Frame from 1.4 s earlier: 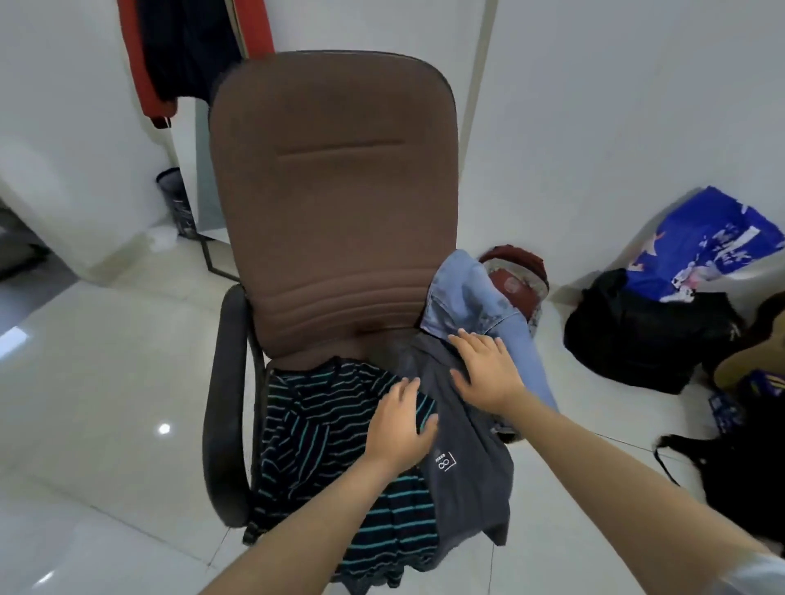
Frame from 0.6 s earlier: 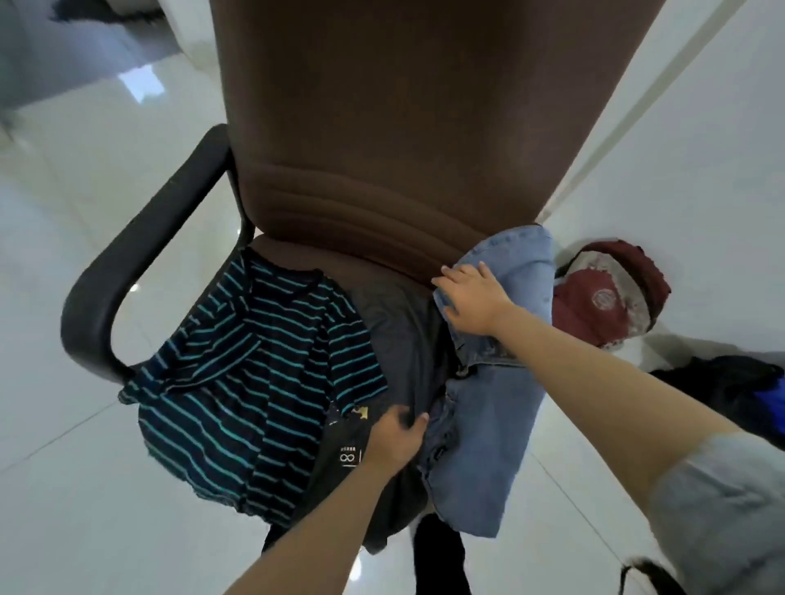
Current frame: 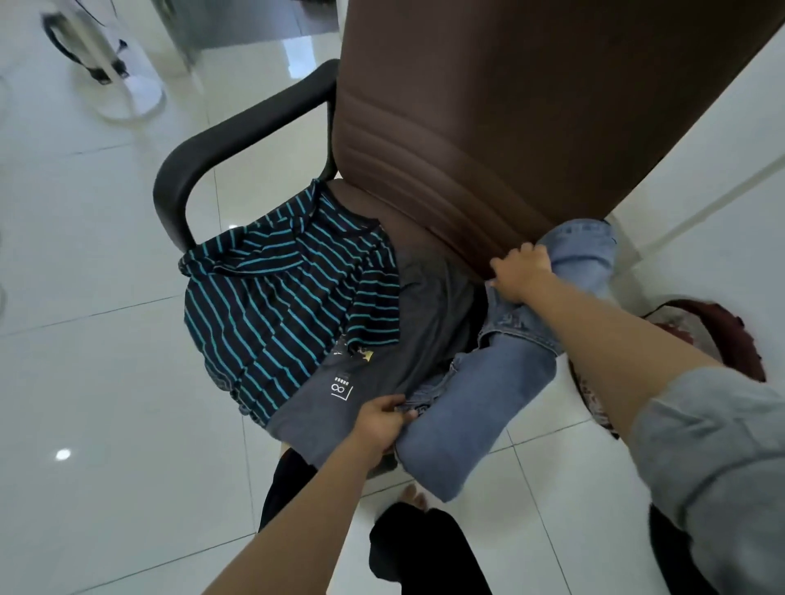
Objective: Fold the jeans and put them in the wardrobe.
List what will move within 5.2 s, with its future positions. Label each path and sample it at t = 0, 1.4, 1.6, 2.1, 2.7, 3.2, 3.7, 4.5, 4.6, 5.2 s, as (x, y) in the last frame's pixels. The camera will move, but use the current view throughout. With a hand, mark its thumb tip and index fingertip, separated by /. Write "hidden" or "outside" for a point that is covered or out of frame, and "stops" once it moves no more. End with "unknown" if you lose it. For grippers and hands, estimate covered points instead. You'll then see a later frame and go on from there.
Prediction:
light blue jeans: (503, 362) (511, 375) (525, 407) hidden hidden hidden hidden hidden hidden hidden
left hand: (416, 415)/(405, 402) (373, 350)/(366, 304) (396, 335)/(391, 274) (392, 297)/(396, 174) unknown
right hand: (492, 278)/(503, 265) (565, 200)/(586, 211) (612, 202)/(642, 209) outside unknown

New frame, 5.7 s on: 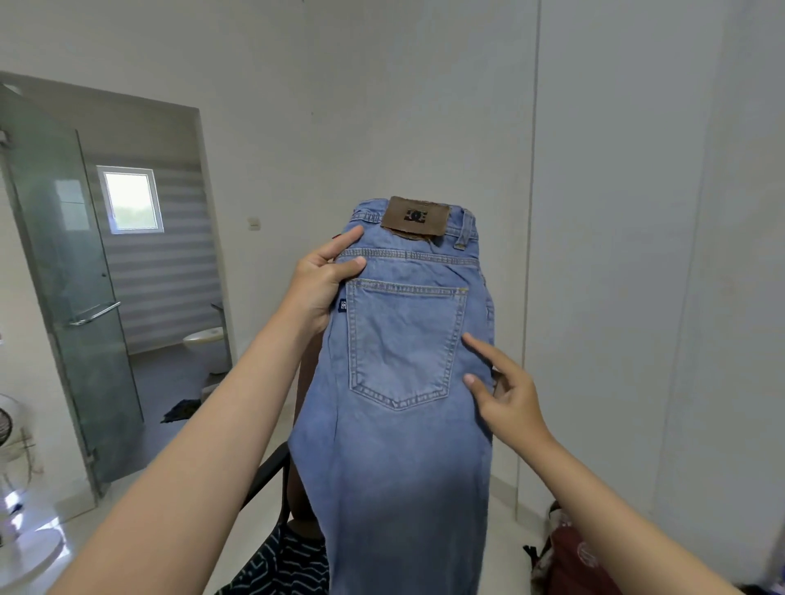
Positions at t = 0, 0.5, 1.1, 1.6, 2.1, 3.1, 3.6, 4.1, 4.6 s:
light blue jeans: (399, 411) (432, 432) (422, 447) (404, 453) (404, 445) (351, 455) (396, 438) (408, 431) (373, 432)
left hand: (365, 264)/(361, 229) (350, 320)/(348, 304) (371, 378)/(378, 356) (338, 359)/(333, 353) (349, 388)/(347, 360) (320, 346)/(299, 289) (302, 356)/(283, 322) (354, 358)/(345, 322) (336, 302)/(330, 287)
right hand: (465, 375)/(460, 336) (474, 312)/(466, 291) (483, 319)/(475, 301) (446, 374)/(448, 338) (454, 345)/(458, 339) (405, 397)/(411, 351) (427, 325)/(416, 315) (421, 325)/(431, 296) (447, 320)/(462, 309)

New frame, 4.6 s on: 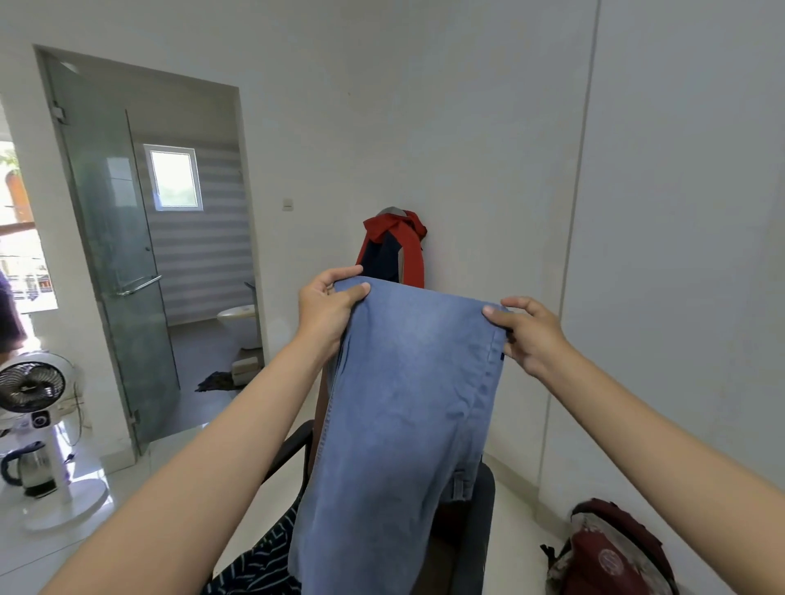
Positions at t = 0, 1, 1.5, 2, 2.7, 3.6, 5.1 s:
light blue jeans: (399, 423) (409, 446) (424, 438) (411, 438) (420, 432) (408, 404) (417, 405)
left hand: (367, 286)/(361, 271) (344, 333)/(353, 305) (364, 354)/(382, 306) (359, 314)/(367, 303) (367, 333)/(374, 292) (363, 290)/(381, 251) (352, 307)/(354, 292)
right hand: (483, 312)/(500, 302) (467, 341)/(474, 324) (474, 304)/(479, 306) (487, 334)/(483, 330) (475, 332)/(473, 309) (485, 284)/(487, 275) (468, 300)/(474, 288)

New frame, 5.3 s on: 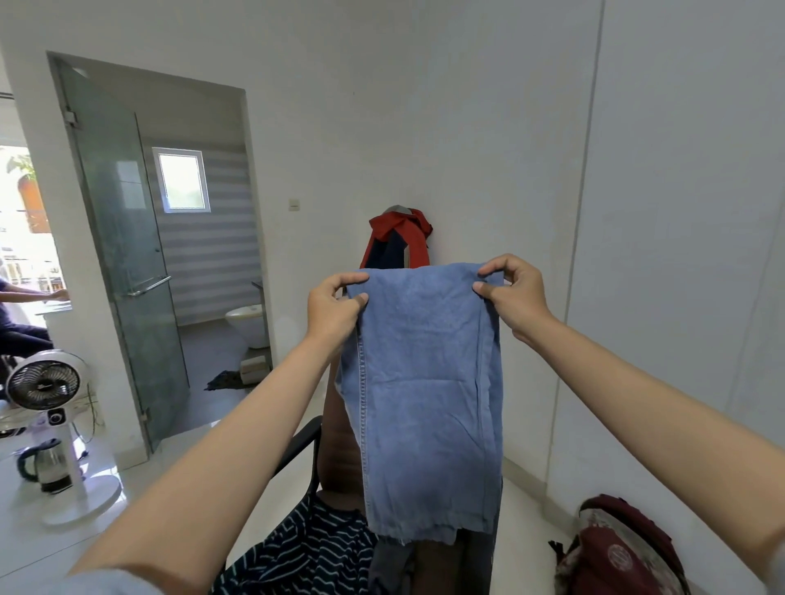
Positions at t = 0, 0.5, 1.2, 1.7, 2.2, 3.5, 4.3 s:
light blue jeans: (426, 395) (421, 403) (412, 414) (413, 404) (407, 406) (435, 397) (452, 384)
left hand: (364, 298)/(367, 281) (370, 299)/(368, 283) (356, 304)/(353, 287) (354, 288)/(350, 277) (340, 290)/(337, 285) (325, 303)/(327, 284) (372, 318)/(374, 289)
right hand: (474, 287)/(482, 276) (471, 302)/(483, 286) (468, 303)/(466, 293) (467, 285)/(473, 270) (474, 308)/(481, 289) (465, 269)/(468, 250) (491, 246)/(496, 226)

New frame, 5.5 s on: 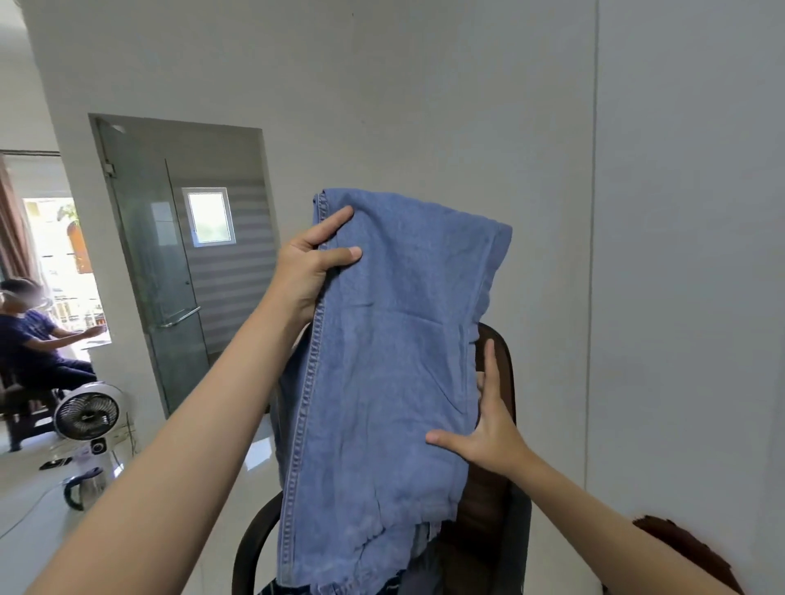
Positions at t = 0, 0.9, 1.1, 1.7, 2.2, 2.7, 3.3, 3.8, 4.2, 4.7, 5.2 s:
light blue jeans: (380, 380) (363, 363) (353, 372) (394, 395) (429, 426) (441, 424) (441, 426) (443, 426) (436, 412) (444, 420) (429, 416)
left hand: (362, 256)/(354, 214) (336, 234)/(337, 189) (332, 240)/(334, 197) (315, 266)/(312, 244) (336, 327)/(351, 300) (386, 385)/(383, 302) (379, 350)/(371, 322) (376, 356)/(380, 324) (382, 348)/(375, 296) (377, 323)/(372, 294) (383, 337)/(376, 305)
right hand: (425, 436)/(488, 340) (398, 421)/(442, 322) (396, 414)/(417, 338) (438, 367)/(428, 313) (461, 354)/(458, 299) (469, 351)/(468, 296) (472, 351)/(476, 299) (479, 345)/(479, 296) (480, 344)/(479, 297) (495, 359)/(480, 308) (472, 361)/(473, 307)

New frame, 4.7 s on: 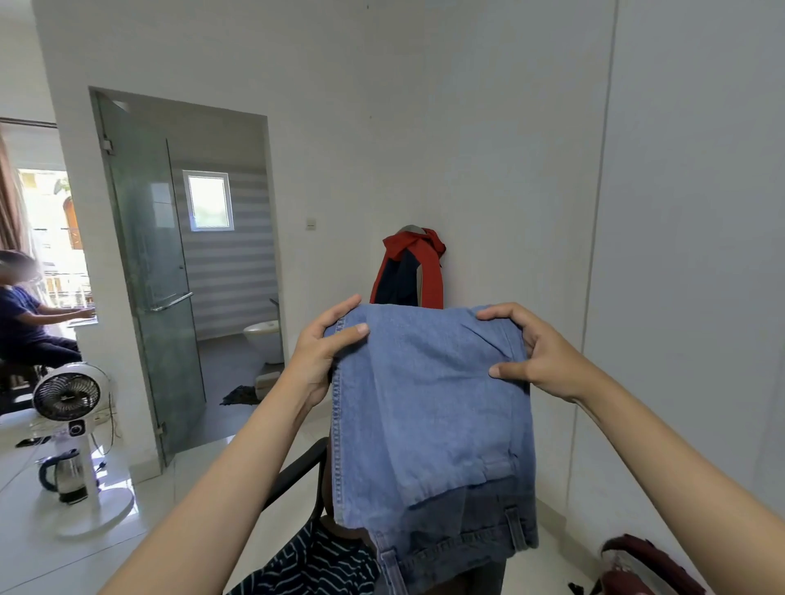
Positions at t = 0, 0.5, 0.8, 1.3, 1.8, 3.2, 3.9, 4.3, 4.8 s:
light blue jeans: (432, 436) (416, 430) (410, 424) (415, 431) (416, 428) (439, 455) (423, 511) (377, 551) (351, 586)
left hand: (369, 328)/(365, 298) (374, 343)/(369, 309) (371, 337)/(363, 305) (368, 332)/(358, 288) (368, 331)/(357, 303) (341, 363)/(334, 301) (358, 400)/(369, 363) (355, 442)/(372, 405) (352, 481)/(374, 441)
right hand: (489, 374)/(477, 321) (465, 375)/(470, 319) (468, 372)/(475, 329) (476, 356)/(488, 328) (476, 356)/(482, 339) (475, 348)/(497, 336) (474, 419)/(488, 381) (466, 491)/(471, 456) (453, 483)/(450, 506)

